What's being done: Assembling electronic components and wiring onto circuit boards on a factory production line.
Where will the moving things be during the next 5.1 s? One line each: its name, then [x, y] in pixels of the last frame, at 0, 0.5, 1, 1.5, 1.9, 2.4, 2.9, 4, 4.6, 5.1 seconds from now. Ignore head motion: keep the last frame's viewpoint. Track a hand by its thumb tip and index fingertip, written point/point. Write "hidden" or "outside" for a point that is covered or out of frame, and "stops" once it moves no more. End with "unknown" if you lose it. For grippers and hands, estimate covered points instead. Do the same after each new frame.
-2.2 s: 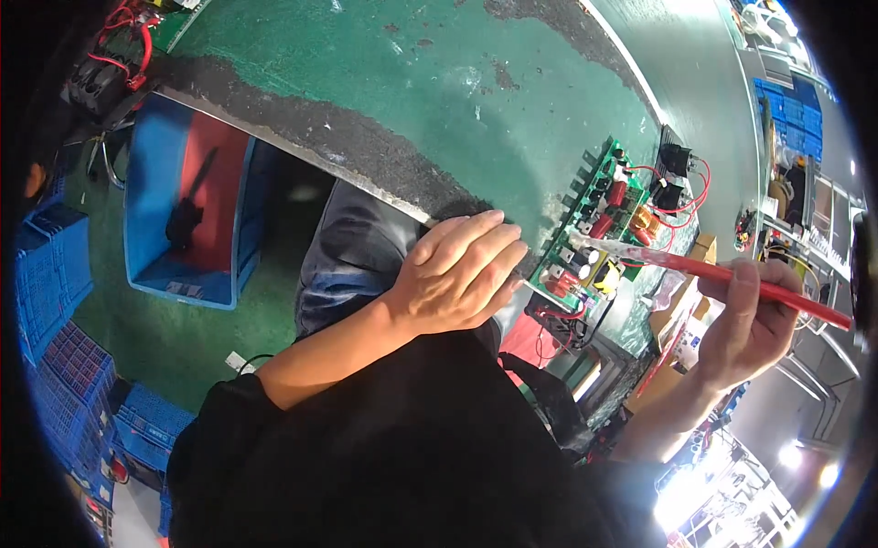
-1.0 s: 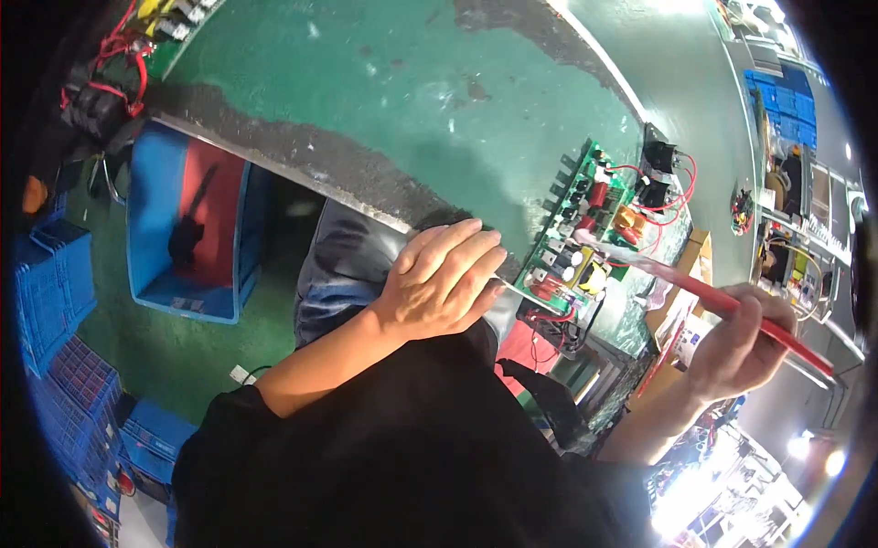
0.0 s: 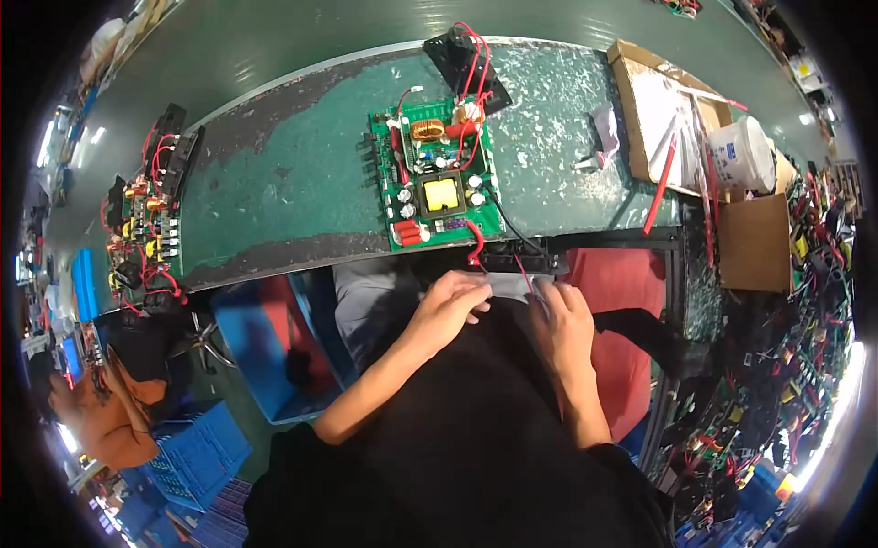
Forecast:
left hand: [489, 289]/[487, 284] [478, 305]/[460, 273] [472, 304]/[472, 289] [468, 301]/[471, 290] [433, 269]/[446, 264] [375, 266]/[386, 262] [373, 268]/[384, 265] [411, 286]/[416, 286] [481, 315]/[482, 307] [455, 324]/[451, 308]
right hand: [534, 299]/[545, 286] [508, 277]/[487, 288] [506, 317]/[515, 299] [483, 306]/[486, 297] [477, 253]/[470, 249] [478, 237]/[462, 222] [488, 246]/[469, 219] [532, 255]/[519, 227] [533, 302]/[532, 293] [499, 287]/[488, 279]

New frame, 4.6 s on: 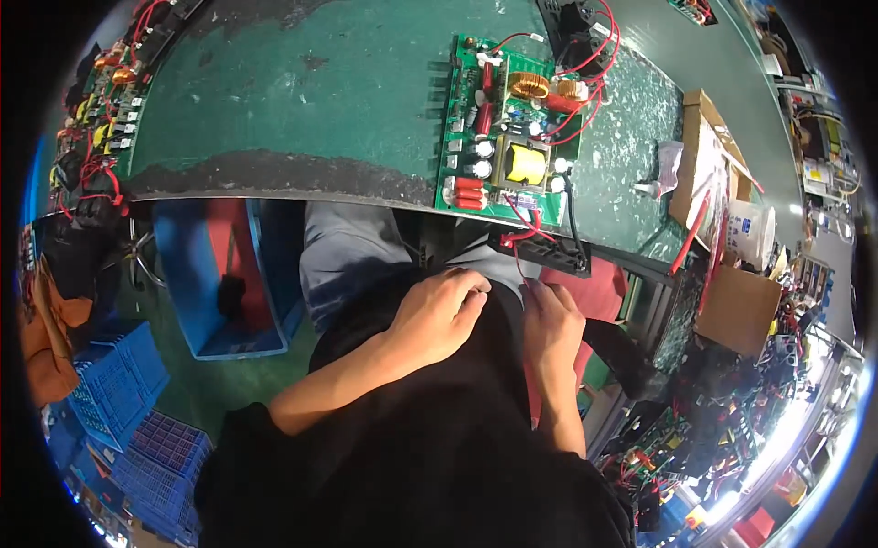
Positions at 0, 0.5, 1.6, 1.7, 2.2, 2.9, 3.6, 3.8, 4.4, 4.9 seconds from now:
white glue tube: [667, 169] [667, 169] [667, 169] [667, 169] [667, 169] [667, 169] [667, 169] [660, 168] [591, 286] [605, 262]
left hand: [486, 296]/[487, 287] [475, 308]/[477, 289] [487, 248]/[494, 256] [480, 241]/[490, 244] [416, 223]/[428, 225] [406, 220]/[418, 223] [388, 233]/[403, 238] [429, 243]/[440, 247] [561, 271]/[558, 243] [502, 231]/[481, 235]
right hand: [534, 294]/[535, 284] [528, 277]/[516, 265] [506, 259]/[514, 247] [521, 236]/[526, 224] [534, 216]/[530, 204] [541, 222]/[528, 208] [676, 180]/[692, 194] [664, 173]/[665, 187] [577, 278]/[591, 234] [583, 237]/[600, 207]

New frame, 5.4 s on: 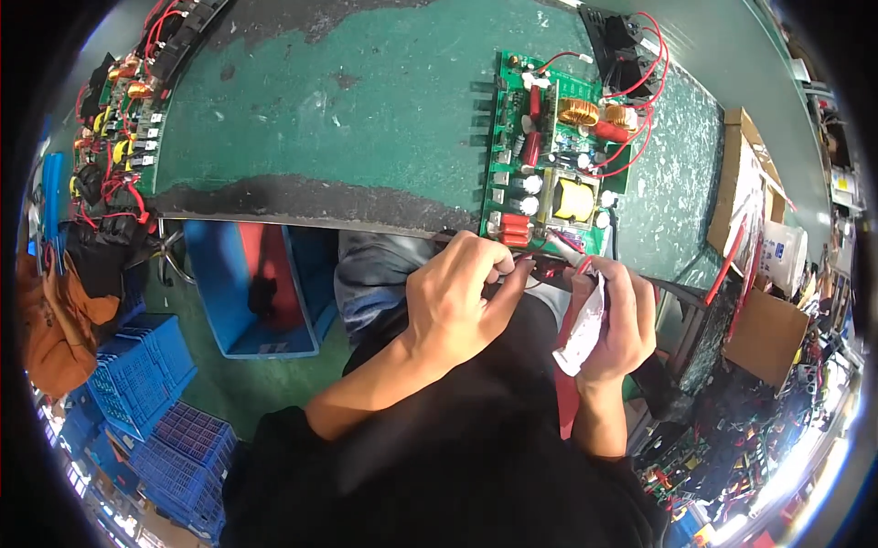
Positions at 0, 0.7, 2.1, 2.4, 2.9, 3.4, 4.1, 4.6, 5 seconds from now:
green circuit board with wired panels: [560, 159] [560, 159] [560, 159] [560, 159] [560, 159] [563, 162] [191, 145] stops
white glue tube: [586, 312] [567, 316] [577, 323] [571, 329] [720, 241] [689, 217] stops
left hand: [524, 261]/[507, 266] [526, 265]/[509, 265] [512, 266]/[504, 266] [510, 266]/[501, 269] [505, 264]/[491, 265] [516, 188]/[483, 176] [158, 254]/[143, 251] [198, 345]/[216, 349] [161, 323]/[189, 328]
right hand: [579, 271]/[605, 253] [578, 276]/[595, 256] [570, 279]/[592, 258] [574, 282]/[590, 267] [715, 226]/[713, 228] [624, 204]/[617, 187] [265, 133]/[270, 123] outside outside

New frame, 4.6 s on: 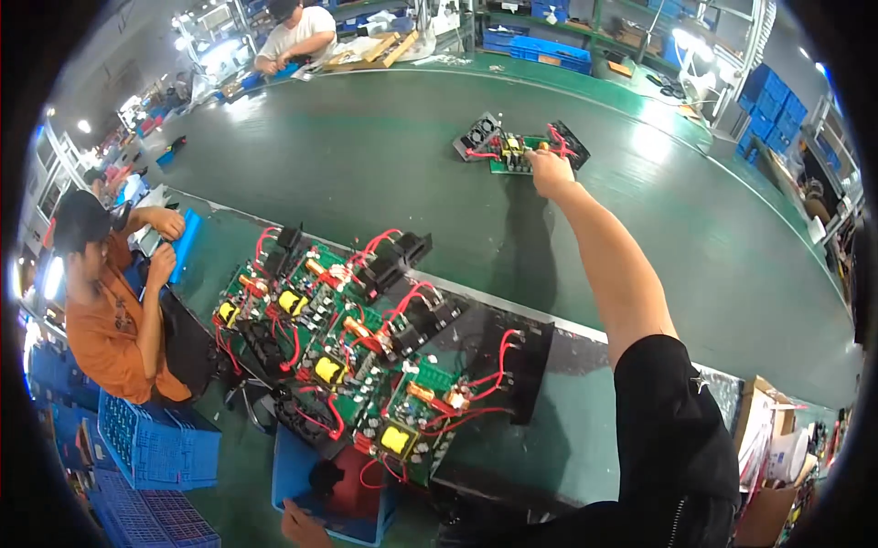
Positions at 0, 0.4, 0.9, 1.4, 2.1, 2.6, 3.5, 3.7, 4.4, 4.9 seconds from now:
green circuit board with twin-fan panel: [521, 153] [541, 179] [538, 200] [693, 294] [703, 304] [618, 458] stops
left hand: [289, 497]/[300, 507] [282, 477]/[304, 491] [396, 503]/[413, 518] [636, 428]/[607, 436] [621, 329]/[610, 332] [575, 474]/[575, 461] [575, 491]/[567, 489] [572, 488]/[568, 486] [573, 485]/[567, 482] [577, 478]/[568, 482]
right hand: [544, 170]/[533, 157] [572, 185]/[567, 183] [570, 212]/[568, 210] [721, 302]/[716, 297] [704, 343]/[711, 332] [604, 545]/[620, 519] [653, 491]/[652, 487] [650, 492]/[650, 487] [649, 491]/[648, 486] [653, 484]/[652, 478]

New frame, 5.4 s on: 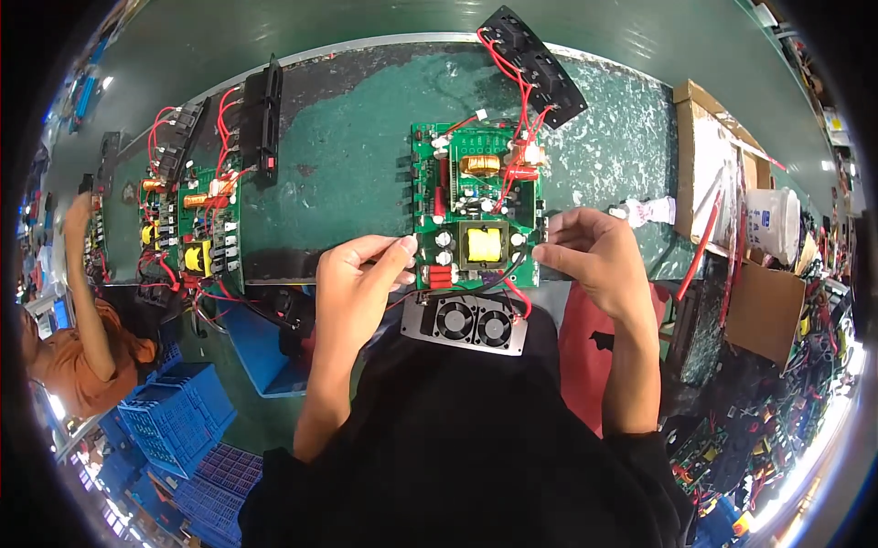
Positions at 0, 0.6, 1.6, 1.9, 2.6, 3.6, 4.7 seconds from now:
red-handled brush: [705, 240] [705, 240] [705, 240] [705, 240] [705, 240] [705, 240] [745, 276]
green circuit board with twin-fan panel: [477, 205] [468, 205] [466, 205] [468, 203] [468, 203] [460, 199] [446, 197]
left hand: [413, 239]/[415, 250] [401, 236]/[406, 246] [401, 234]/[405, 244] [405, 234]/[408, 244] [409, 235]/[408, 235] [397, 257]/[395, 245] [380, 217]/[376, 244]
right hand: [543, 252]/[551, 231] [538, 236]/[546, 232] [539, 207]/[541, 211] [538, 199]/[541, 208] [548, 190]/[541, 203] [683, 287]/[697, 287] [752, 290]/[751, 286]

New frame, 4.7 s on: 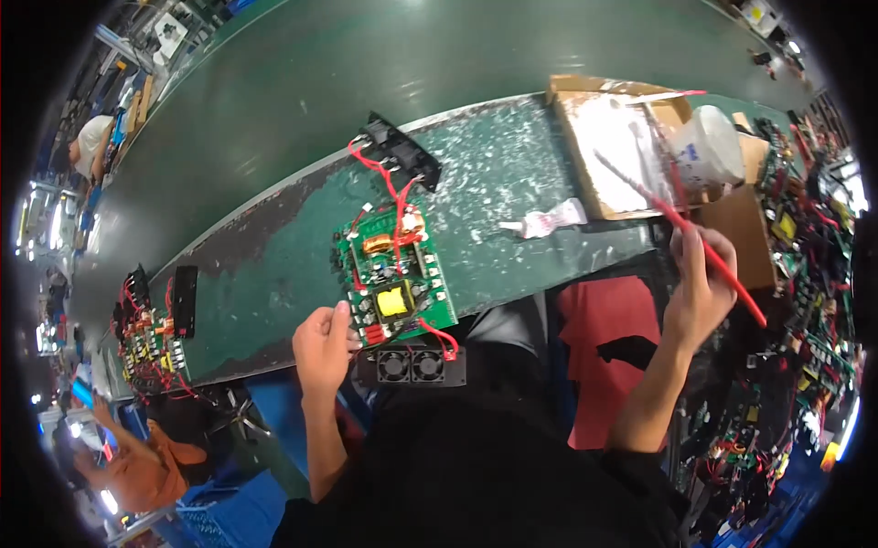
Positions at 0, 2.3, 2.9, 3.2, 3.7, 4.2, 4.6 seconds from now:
red-handled brush: [679, 223] [540, 281] [542, 295] [543, 295] [550, 307] [699, 226] [592, 197]
left hand: [345, 302]/[352, 324] [344, 307]/[350, 328] [344, 307]/[348, 329] [344, 306]/[349, 328] [343, 306]/[348, 327] [363, 331]/[362, 328] [396, 350]/[382, 353]
right hand: [697, 231]/[697, 229] [580, 291]/[583, 286] [580, 302]/[587, 297] [585, 301]/[589, 297] [589, 316]/[597, 310] [709, 220]/[711, 217] [657, 193]/[662, 167]

